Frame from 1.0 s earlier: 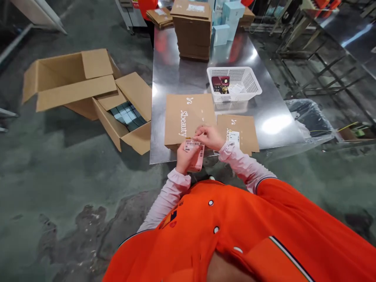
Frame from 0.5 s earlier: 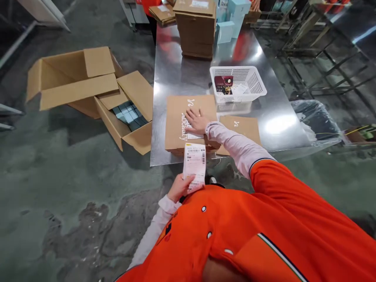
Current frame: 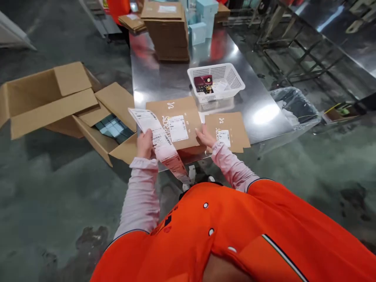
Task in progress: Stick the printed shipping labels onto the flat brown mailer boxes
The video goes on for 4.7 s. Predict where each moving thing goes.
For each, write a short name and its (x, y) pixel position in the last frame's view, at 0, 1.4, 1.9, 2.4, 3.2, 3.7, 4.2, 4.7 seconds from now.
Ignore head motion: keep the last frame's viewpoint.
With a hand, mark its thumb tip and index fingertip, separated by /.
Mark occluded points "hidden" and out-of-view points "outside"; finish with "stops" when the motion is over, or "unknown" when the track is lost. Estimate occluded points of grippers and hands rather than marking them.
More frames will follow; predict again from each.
strip of shipping labels: hidden (183, 157) (168, 159) (174, 158) (184, 157) (174, 165) (160, 136) (204, 151)
flat brown Sbeauty mailer box: (175, 123) (225, 131) (225, 131) (225, 131) hidden hidden hidden hidden
flat brown Sbeauty mailer box: hidden (172, 126) (175, 125) (222, 115) (227, 130) (227, 130) (227, 130) hidden
flat brown Sbeauty mailer box: hidden hidden hidden (176, 124) (176, 124) (176, 124) (177, 123) (234, 131)
right hand: (195, 129)/(201, 122) (173, 119)/(176, 113) (190, 142)/(189, 140) (237, 125)/(243, 118) (178, 136)/(180, 136) (173, 148)/(169, 134) (199, 130)/(205, 122) (208, 150)/(204, 142)

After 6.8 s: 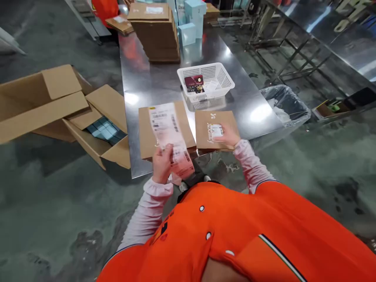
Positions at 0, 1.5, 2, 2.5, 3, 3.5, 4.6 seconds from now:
strip of shipping labels: (170, 139) (153, 159) (156, 131) (181, 158) (176, 162) (169, 155) (151, 133)
flat brown Sbeauty mailer box: (159, 130) (163, 128) (201, 111) (222, 127) stops
flat brown Sbeauty mailer box: hidden hidden (165, 128) (165, 128) (165, 128) (165, 128) (170, 114)
left hand: (172, 144)/(172, 144) (141, 144)/(145, 148) (164, 136)/(155, 128) (180, 154)/(177, 149) (170, 150)/(170, 153) (171, 153)/(171, 152) (149, 127)/(151, 130)

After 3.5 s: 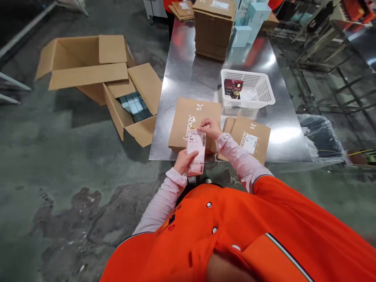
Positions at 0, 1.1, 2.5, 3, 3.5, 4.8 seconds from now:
strip of shipping labels: (196, 152) (189, 126) (196, 166) (200, 150) (206, 129) (190, 165)
flat brown Sbeauty mailer box: (195, 123) (208, 113) (250, 138) (250, 138) hidden hidden
flat brown Sbeauty mailer box: hidden hidden (195, 124) (198, 125) (247, 133) (247, 137)
left hand: (200, 152)/(197, 149) (190, 120)/(189, 123) (197, 174)/(197, 171) unknown
right hand: (196, 129)/(200, 129) (229, 133)/(235, 126) (193, 123)/(199, 109) (211, 139)/(216, 133) (253, 142)/(260, 138) (190, 134)/(190, 121)

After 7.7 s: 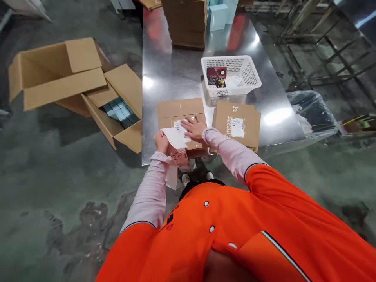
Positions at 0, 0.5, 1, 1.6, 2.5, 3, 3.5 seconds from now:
strip of shipping labels: (177, 144) (190, 150) (208, 158) (190, 158) (169, 137) (194, 123) (196, 157)
flat brown mailer box with small logo: (182, 124) (187, 117) (247, 123) (247, 123) (247, 123) hidden hidden
flat brown mailer box with small logo: hidden hidden (183, 124) (183, 124) (186, 124) (241, 114) (245, 125)
right hand: (186, 132)/(182, 123) (210, 124)/(216, 117) (203, 154)/(202, 140) (186, 143)/(188, 143) (198, 134)/(201, 127) (249, 125)/(260, 119) (194, 150)/(193, 144)

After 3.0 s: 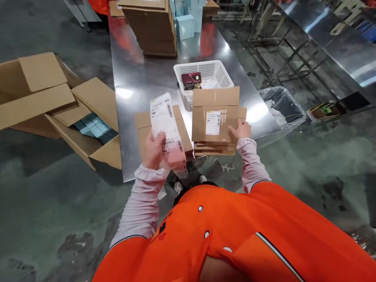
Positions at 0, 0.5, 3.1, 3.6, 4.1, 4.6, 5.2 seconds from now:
strip of shipping labels: (167, 132) (176, 165) (202, 136) (188, 167) (180, 173) (170, 168) (165, 179)
flat brown mailer box with small logo: (216, 116) (218, 127) hidden hidden hidden hidden hidden
flat brown mailer box with small logo: (147, 132) (147, 132) hidden (225, 126) stops
left hand: (166, 131)/(165, 128) (170, 156)/(170, 159) (203, 124)/(203, 126) (187, 171)/(183, 165) (172, 164)/(172, 174) (165, 161)/(164, 169) (165, 188)/(167, 184)
right hand: (225, 125)/(235, 118) (172, 159)/(171, 152) unknown

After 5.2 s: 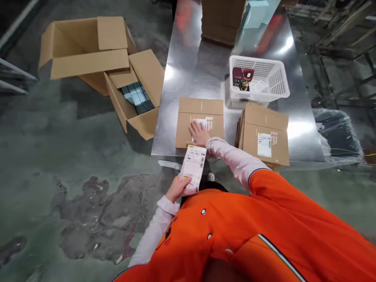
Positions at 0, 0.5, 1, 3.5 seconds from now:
strip of shipping labels: (193, 168) hidden hidden (201, 152)
flat brown mailer box with small logo: (200, 123) (197, 125) (254, 125) hidden
right hand: (188, 146)/(187, 132) (210, 128)/(219, 124) (274, 131)/(276, 126) (222, 160)/(228, 136)

